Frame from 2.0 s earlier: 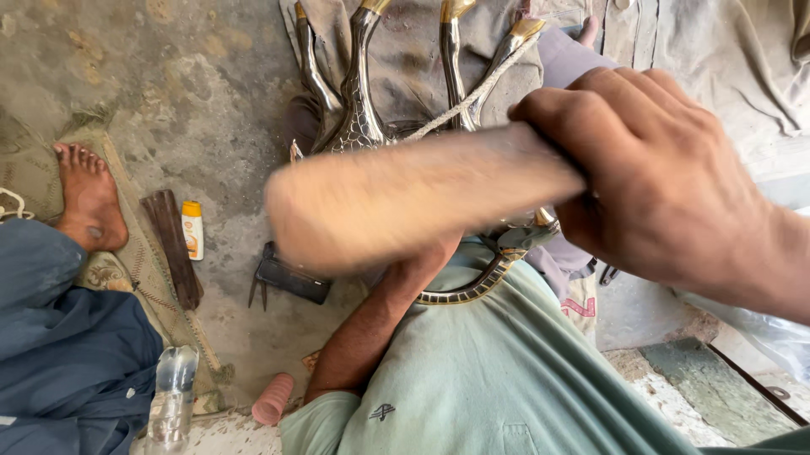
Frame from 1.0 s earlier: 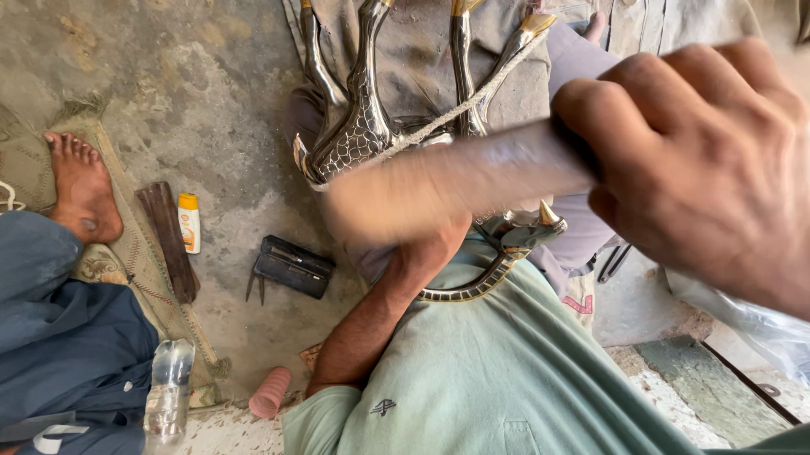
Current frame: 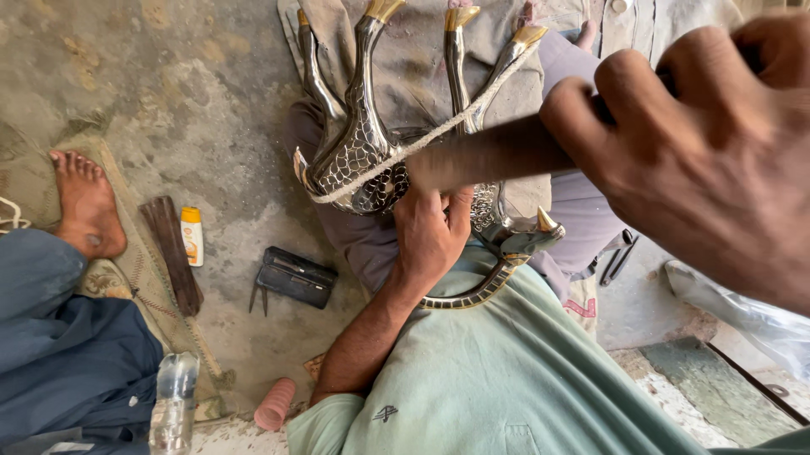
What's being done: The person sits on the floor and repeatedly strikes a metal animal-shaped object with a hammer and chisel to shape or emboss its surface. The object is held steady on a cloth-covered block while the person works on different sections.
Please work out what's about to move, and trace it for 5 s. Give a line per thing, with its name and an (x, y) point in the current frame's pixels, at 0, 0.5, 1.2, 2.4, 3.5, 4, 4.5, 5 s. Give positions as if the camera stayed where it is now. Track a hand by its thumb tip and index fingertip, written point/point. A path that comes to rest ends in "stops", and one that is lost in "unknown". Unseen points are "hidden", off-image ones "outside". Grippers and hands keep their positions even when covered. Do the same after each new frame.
wooden mallet stick: (519, 149) (584, 191) (671, 80) (611, 110) (622, 98) (612, 73) (574, 117) (670, 172)
small metal chisel: hidden (407, 162) (490, 150) (492, 150) (514, 144) (475, 150) (461, 163) (451, 146)
left hand: (461, 185)/(450, 180) (446, 177)/(418, 158) (500, 175)/(492, 132) (498, 179)/(491, 138) (505, 173)/(503, 136) (494, 172)/(477, 154) (483, 172)/(467, 159) (478, 159)/(463, 125)
right hand: (598, 122)/(580, 95) (685, 185)/(690, 125) (695, 152)/(718, 70) (695, 118)/(696, 60) (705, 126)/(700, 102) (668, 102)/(662, 65) (686, 123)/(672, 91) (625, 204)/(667, 187)

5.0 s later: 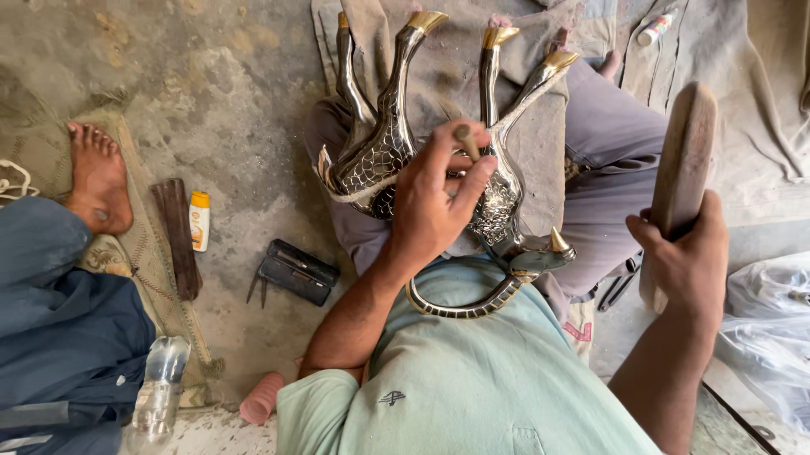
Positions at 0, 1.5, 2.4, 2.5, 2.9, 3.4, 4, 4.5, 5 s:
wooden mallet stick: (680, 183) (607, 67) (581, 101) (601, 105) (617, 90) (604, 49) (641, 43) (693, 27) (604, 127)
small metal chisel: (468, 144) (494, 127) (497, 137) (497, 139) (498, 134) (499, 129) (511, 144) stops
left hand: (494, 158)/(481, 125) (517, 139)/(500, 133) (513, 149)/(500, 144) (514, 148)/(500, 139) (517, 148)/(505, 133) (520, 143)/(505, 137) (536, 157)/(519, 148) (530, 163)/(517, 144) (528, 167)/(519, 139)
right hand: (634, 213)/(676, 198) (722, 68)/(717, 21) (725, 101)/(697, 61) (721, 100)/(697, 64) (707, 80)/(693, 24) (737, 64)/(711, 19) (698, 75)/(705, 28) (703, 87)/(709, 57) (710, 121)/(721, 78)

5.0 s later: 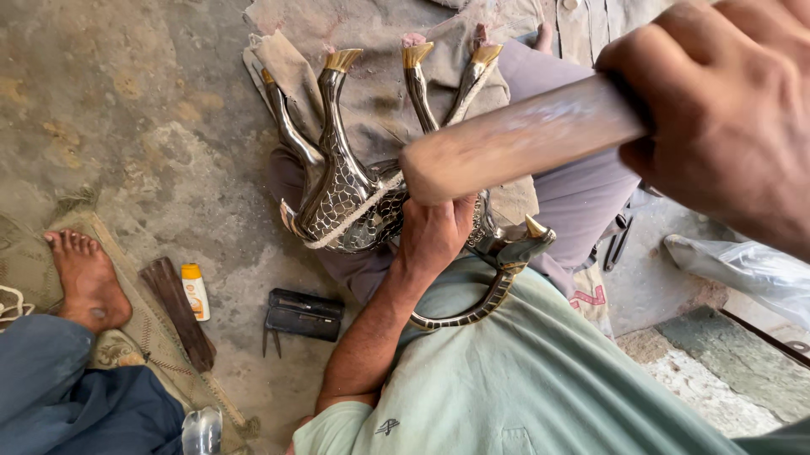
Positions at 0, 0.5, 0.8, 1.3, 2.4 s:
wooden mallet stick: (532, 135) (539, 126) (524, 108) (561, 125) (665, 37)
right hand: (628, 112)/(624, 74) (632, 115)/(635, 79) (621, 111)/(616, 71) (650, 127)/(653, 93) (634, 82)/(629, 26)

